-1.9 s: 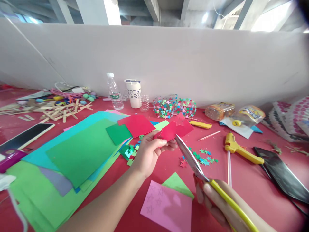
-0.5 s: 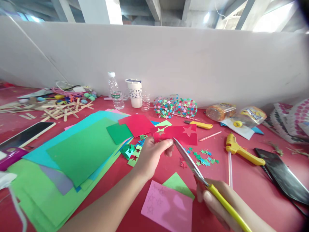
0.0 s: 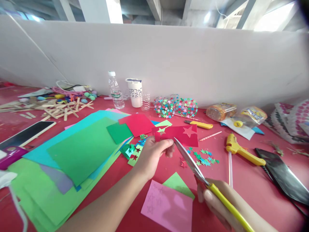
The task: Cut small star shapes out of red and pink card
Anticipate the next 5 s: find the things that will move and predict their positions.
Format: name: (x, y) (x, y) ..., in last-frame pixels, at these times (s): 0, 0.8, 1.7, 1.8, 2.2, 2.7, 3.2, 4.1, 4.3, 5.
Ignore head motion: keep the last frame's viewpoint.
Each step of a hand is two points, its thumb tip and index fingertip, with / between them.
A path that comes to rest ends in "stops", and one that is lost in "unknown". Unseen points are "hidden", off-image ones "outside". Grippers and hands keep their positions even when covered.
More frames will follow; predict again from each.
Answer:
left hand: (173, 141)/(173, 150) (172, 141)/(171, 150) (171, 139)/(170, 147) (172, 139)/(171, 148) (175, 141)/(174, 153) (175, 141)/(174, 152) (176, 142)/(176, 155) (175, 142)/(175, 155) (175, 141)/(175, 149) (170, 137)/(170, 142)
right hand: (205, 189)/(209, 209) (199, 185)/(207, 206) (200, 185)/(206, 207) (201, 185)/(207, 208) (203, 187)/(206, 209) (204, 185)/(203, 204) (201, 186)/(201, 207) (200, 184)/(203, 206) (198, 183)/(203, 205) (199, 185)/(209, 205)

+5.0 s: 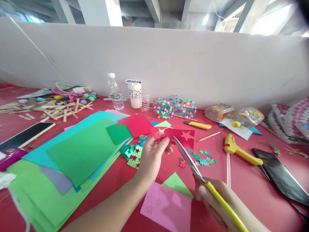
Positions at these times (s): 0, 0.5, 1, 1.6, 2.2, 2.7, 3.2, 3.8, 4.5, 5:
red card with star cutouts: (174, 136) (174, 137) (177, 139) (177, 135) (177, 140) (178, 135) (177, 135) (176, 136) (180, 137) (181, 138)
left hand: (169, 138)/(169, 143) (167, 138)/(167, 145) (171, 140)/(169, 146) (172, 139)/(170, 146) (171, 140)/(167, 148) (173, 140)/(172, 148) (171, 140)/(169, 146) (171, 140)/(169, 146) (175, 141)/(170, 145) (175, 143)/(172, 150)
right hand: (197, 184)/(207, 205) (200, 186)/(216, 206) (199, 184)/(207, 207) (200, 184)/(210, 204) (197, 186)/(206, 207) (211, 185)/(211, 202) (196, 185)/(209, 205) (194, 187)/(217, 205) (202, 185)/(201, 206) unknown

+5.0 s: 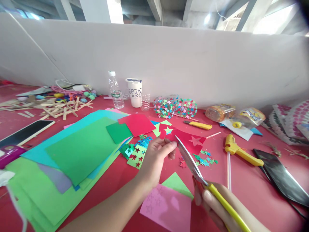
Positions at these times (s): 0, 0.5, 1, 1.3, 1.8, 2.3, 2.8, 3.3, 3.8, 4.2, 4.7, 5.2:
left hand: (176, 143)/(173, 150) (175, 143)/(173, 150) (177, 144)/(173, 151) (175, 144)/(172, 148) (173, 138)/(173, 143) (172, 138)/(171, 144) (173, 140)/(172, 145) (174, 140)/(173, 145) (173, 140)/(170, 144) stops

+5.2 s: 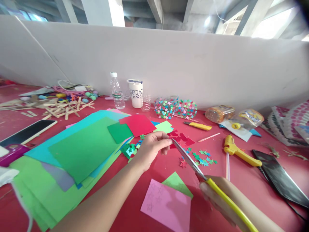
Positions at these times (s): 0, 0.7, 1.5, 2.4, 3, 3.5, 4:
yellow-handled scissors: (204, 177) (203, 178) (203, 178) (204, 177) (208, 171) (213, 164) (217, 158)
red card with star cutouts: (181, 139) (180, 139) (180, 140) (180, 142) (180, 147) (189, 153) (197, 158)
left hand: (173, 141)/(169, 143) (171, 139)/(169, 143) (175, 144)/(173, 147) (176, 145)/(176, 149) (178, 145)/(174, 149) (180, 153)/(179, 160) (183, 155)/(181, 164)
right hand: (191, 181)/(209, 199) (198, 181)/(204, 202) (199, 183)/(203, 202) (201, 183)/(213, 200) (199, 174)/(208, 192) unknown

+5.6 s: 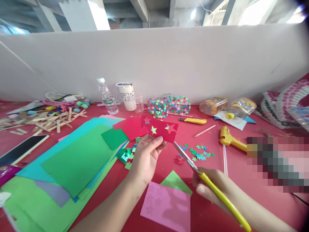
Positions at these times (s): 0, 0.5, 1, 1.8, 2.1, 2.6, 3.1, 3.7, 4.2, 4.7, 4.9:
red card with star cutouts: (159, 129) (148, 128) (160, 131) (153, 129) (159, 131) stops
left hand: (164, 137)/(157, 139) (155, 134)/(153, 136) (166, 141)/(159, 137) (163, 139)/(158, 140) (166, 140)/(166, 143) stops
right hand: (194, 183)/(201, 191) (194, 191)/(200, 194) (193, 190)/(199, 194) (193, 190)/(200, 194) (193, 187)/(202, 194) (191, 181)/(205, 198) (198, 180)/(206, 198) (199, 185)/(211, 204) (193, 180)/(211, 197) (194, 180)/(208, 198) (193, 179)/(208, 197)

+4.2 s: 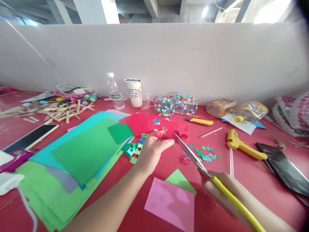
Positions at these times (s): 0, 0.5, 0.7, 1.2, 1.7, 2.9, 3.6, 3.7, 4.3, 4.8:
red card with star cutouts: (168, 129) (168, 129) (168, 128) (166, 129) (168, 133) (170, 138) (169, 134) (168, 134) (170, 125) (171, 126)
left hand: (175, 140)/(176, 144) (175, 140)/(175, 143) (175, 140)/(175, 142) (169, 135)/(167, 138) (173, 138)/(174, 140) (175, 145)/(178, 145) (175, 140)/(175, 140) (174, 139)/(175, 141) (174, 135)/(172, 141) (171, 135)/(172, 143)
right hand: (202, 179)/(218, 198) (201, 179)/(214, 199) (200, 178)/(214, 198) (199, 184)/(217, 199) (205, 180)/(203, 196) (200, 180)/(202, 204) (206, 178)/(214, 198) (213, 184)/(217, 197) (200, 177)/(208, 196) (198, 183)/(210, 201)

